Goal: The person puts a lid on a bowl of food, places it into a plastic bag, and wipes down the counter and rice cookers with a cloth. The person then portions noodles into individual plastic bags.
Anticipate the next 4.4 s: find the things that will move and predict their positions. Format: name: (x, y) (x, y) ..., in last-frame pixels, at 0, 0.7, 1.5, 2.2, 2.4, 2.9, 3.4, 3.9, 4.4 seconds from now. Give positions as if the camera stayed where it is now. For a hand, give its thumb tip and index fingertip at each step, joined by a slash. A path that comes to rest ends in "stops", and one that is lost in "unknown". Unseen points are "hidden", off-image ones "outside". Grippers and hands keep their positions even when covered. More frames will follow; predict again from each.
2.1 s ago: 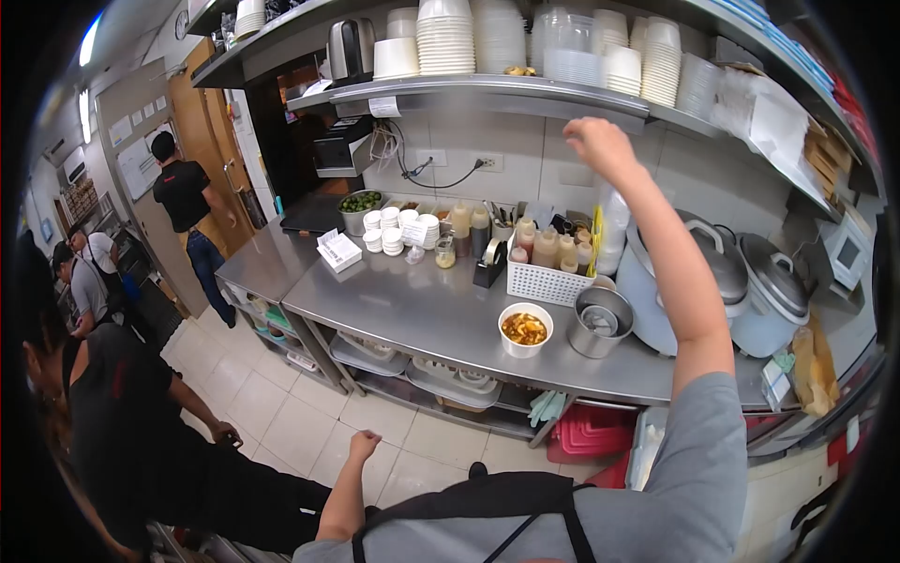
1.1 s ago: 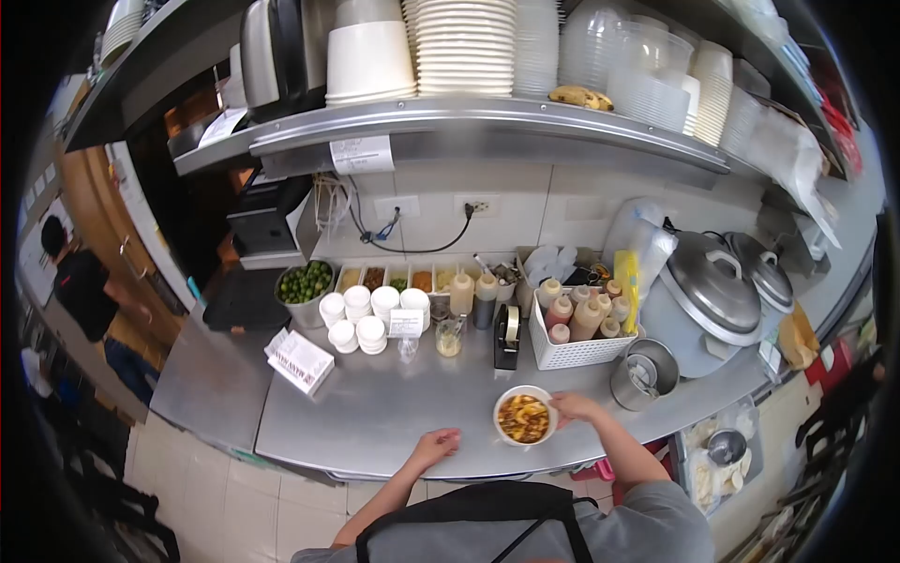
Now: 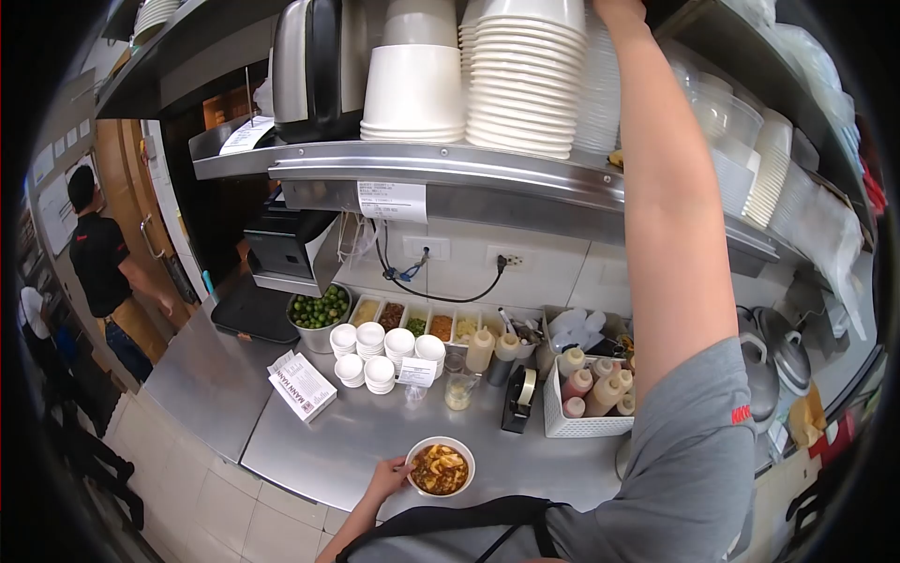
white paper bowl of food: (439, 467) (440, 468) (446, 485) stops
left hand: (412, 467)/(412, 460) (412, 466)/(411, 457) (442, 452)/(451, 426) (452, 461)/(456, 454) (450, 459)/(455, 453) (447, 455)/(454, 451) (452, 460)/(455, 455) stops
right hand: outside outside (473, 474)/(477, 466) (460, 464)/(467, 446) (457, 465)/(468, 451) (456, 463)/(466, 450) stops

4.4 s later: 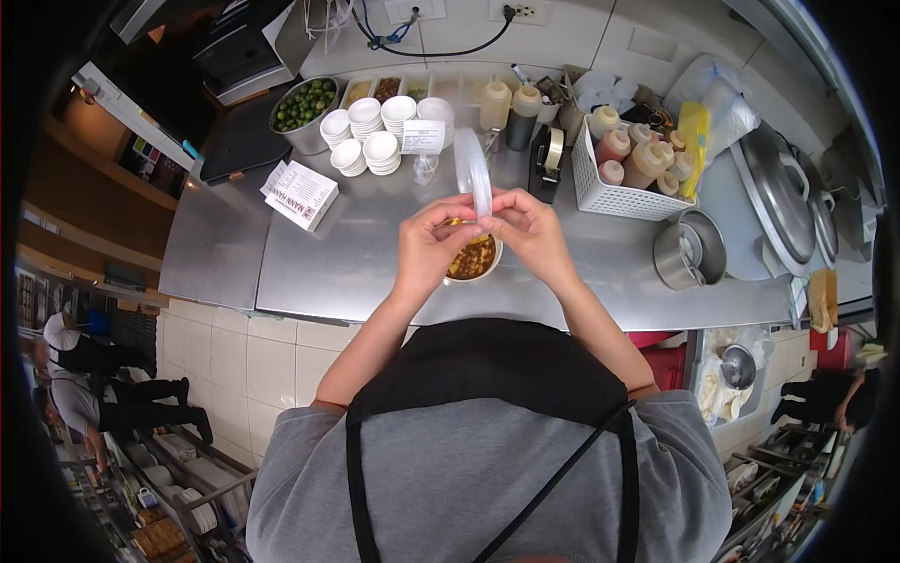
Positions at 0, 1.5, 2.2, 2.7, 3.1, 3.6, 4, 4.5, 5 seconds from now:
clear round plastic lid: (471, 176) (475, 177) (468, 187) (470, 181) (471, 181) (471, 183) (457, 193) (462, 178) (395, 173)
clear round plastic lid: (477, 175) (478, 175) (473, 183) (477, 178) (479, 177) (479, 178) (466, 188) (515, 160) (637, 98)
left hand: (480, 227)/(477, 215) (483, 233)/(479, 223) (470, 225)/(477, 216) (465, 224)/(472, 217) (465, 224)/(475, 218) (465, 225)/(473, 219) (468, 219)/(472, 214) (431, 209)/(433, 208) (365, 213)/(366, 210)
right hand: (487, 219)/(489, 213) (491, 226)/(489, 217) (490, 212)/(494, 204) (482, 222)/(484, 211) (484, 222)/(486, 210) (484, 223)/(485, 214) (482, 219)/(491, 203) (551, 174)/(557, 174) (648, 95)/(654, 87)

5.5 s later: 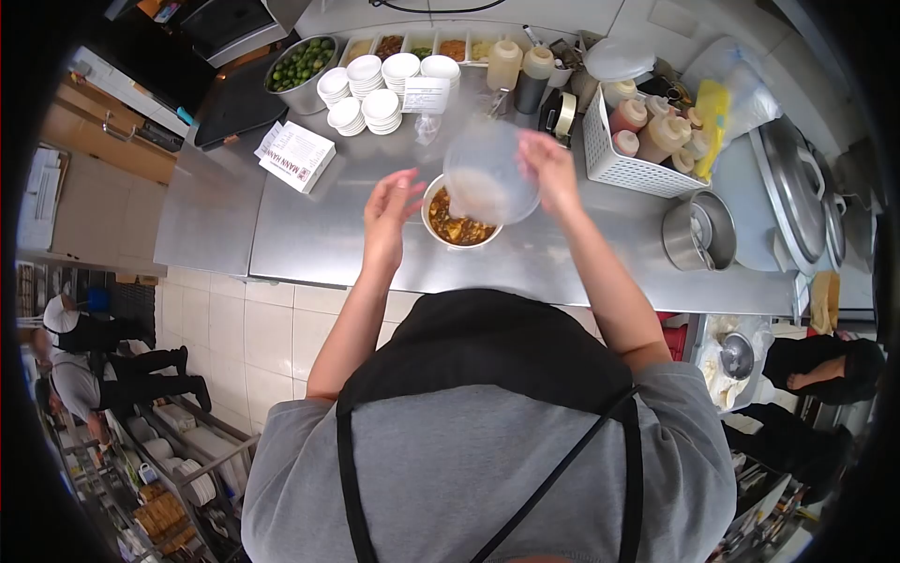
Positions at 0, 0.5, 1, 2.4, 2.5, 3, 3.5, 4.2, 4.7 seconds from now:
clear round plastic lid: (492, 172) (460, 201) (466, 205) (469, 198) stops
left hand: (408, 181)/(420, 175) (424, 194)/(423, 184) (441, 174)/(438, 192) (520, 155)/(517, 147) (553, 167)/(555, 166) (556, 162)/(549, 157) (421, 169)/(421, 170) (420, 180)/(421, 182) (424, 193)/(418, 187)
right hand: (521, 145)/(517, 134) (488, 183)/(494, 172) (488, 173)/(488, 173) (576, 141)/(587, 134) (564, 141)/(566, 135) (554, 280)/(550, 276) (494, 261)/(502, 262) (531, 196)/(535, 192) (735, 46)/(734, 43)

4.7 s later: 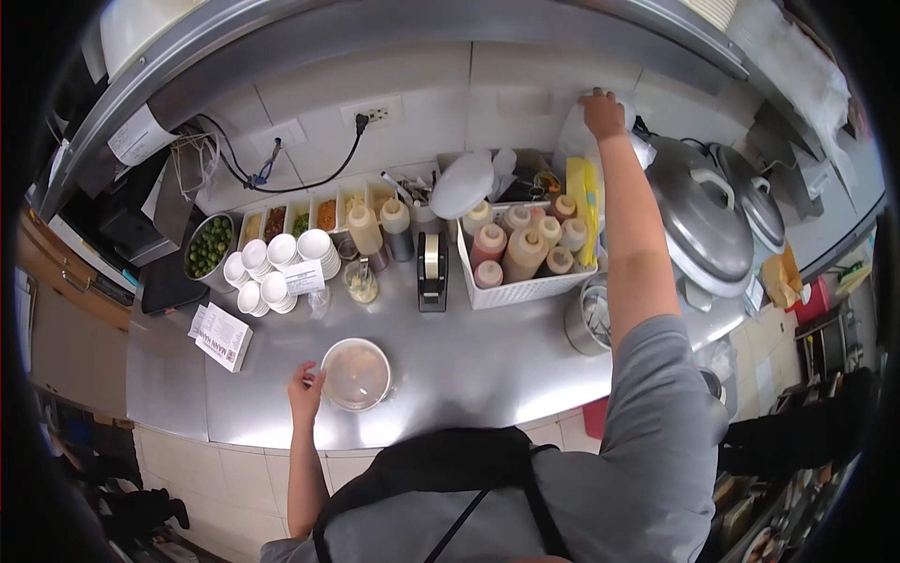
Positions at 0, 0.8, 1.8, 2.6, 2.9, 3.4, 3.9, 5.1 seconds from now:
white paper bowl of food: (354, 376) (354, 376) (354, 376) (354, 376) (354, 376) (354, 376) (355, 368) (294, 386)
clear round plastic lid: (354, 373) (354, 373) (354, 373) (354, 373) (354, 373) (354, 373) (355, 364) (293, 383)
clear plastic bag: (591, 129) (607, 136) (260, 348) (281, 391) (280, 397) (278, 375) (269, 375) (310, 403)
left hand: (320, 372)/(316, 366) (324, 372)/(321, 367) (262, 375)/(258, 366) (250, 389)/(240, 378) (278, 370)/(272, 349) (240, 367)/(243, 350) (243, 388)/(230, 369) (290, 399)/(278, 366)
right hand: (587, 104)/(586, 101) (656, 82)/(654, 73) (248, 402)/(258, 354) (327, 359)/(315, 349) (253, 412)/(244, 398) (311, 382)/(293, 357) (389, 371)/(395, 344) (331, 372)/(324, 353)

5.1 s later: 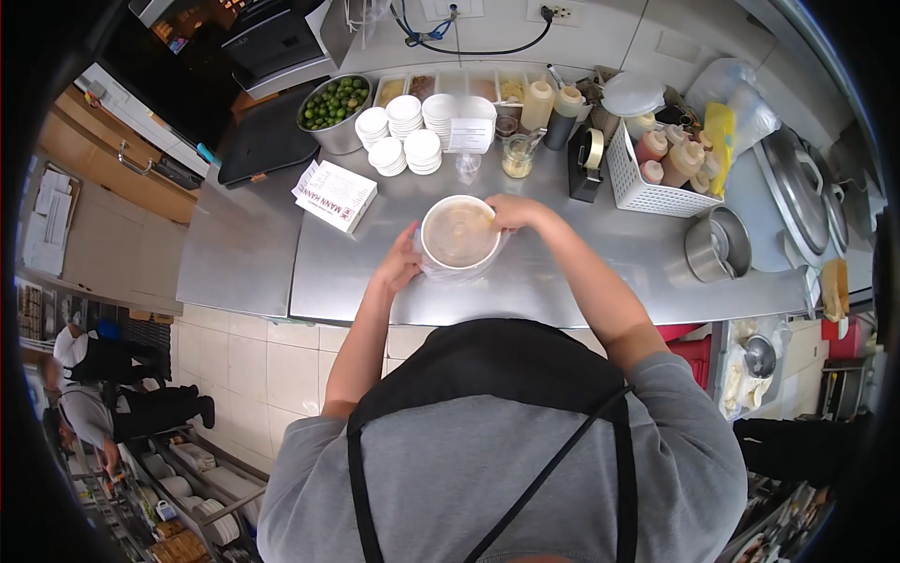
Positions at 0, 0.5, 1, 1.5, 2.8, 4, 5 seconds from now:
white paper bowl of food: (460, 235) (471, 244) (471, 244) (471, 244) (464, 271) (443, 234) (443, 234)
clear round plastic lid: (460, 231) (472, 240) (472, 240) (472, 240) (464, 267) (441, 231) (441, 231)
clear plastic bag: (450, 267) (454, 233) (469, 244) (472, 242) (458, 261) (456, 249) (468, 246)
left hand: (431, 259)/(415, 224) (451, 201)/(456, 194) (419, 249)/(413, 248) (431, 234)/(420, 229) (470, 313)/(460, 239) (481, 230)/(464, 211) (475, 243)/(482, 225)
right hand: (491, 231)/(479, 214) (450, 203)/(451, 186) (501, 218)/(502, 219) (508, 200)/(510, 207) (460, 244)/(440, 235) (435, 240)/(438, 226) (485, 245)/(486, 261)

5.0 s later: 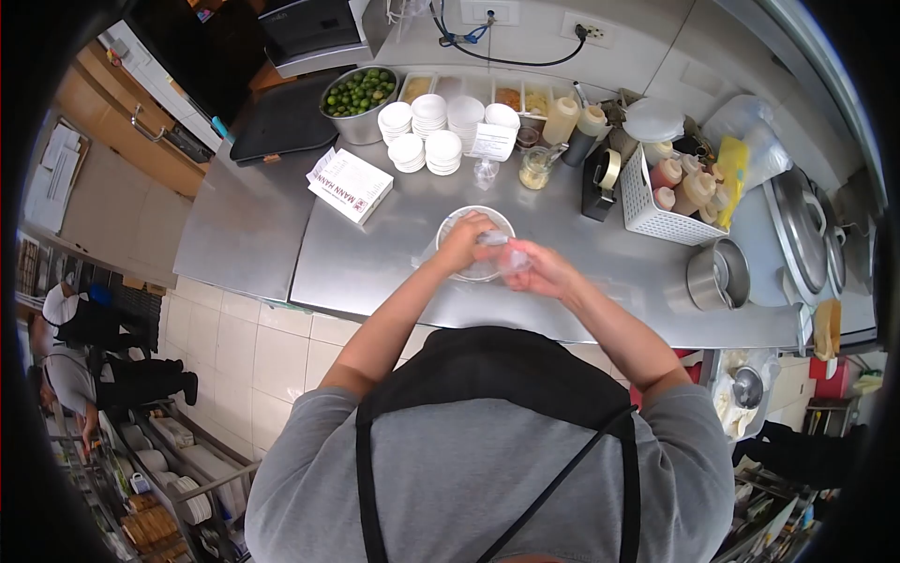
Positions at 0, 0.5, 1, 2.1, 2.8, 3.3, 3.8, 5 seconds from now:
clear plastic bag: (482, 251) (479, 249) (478, 237) (458, 222) (460, 238) (459, 238) (457, 235) (460, 230)
left hand: (489, 248)/(497, 232) (482, 234)/(487, 230) (501, 248)/(488, 239) (480, 228)/(481, 220) (459, 226)/(458, 225) (454, 218)/(450, 214) (450, 221)/(446, 209) (451, 210)/(457, 212)
right hand: (500, 252)/(498, 267) (495, 244)/(493, 238) (522, 240)/(531, 238) (458, 202)/(447, 192) (466, 223)/(467, 220) (462, 217)/(468, 215) (463, 222)/(466, 218) (458, 203)/(463, 200)

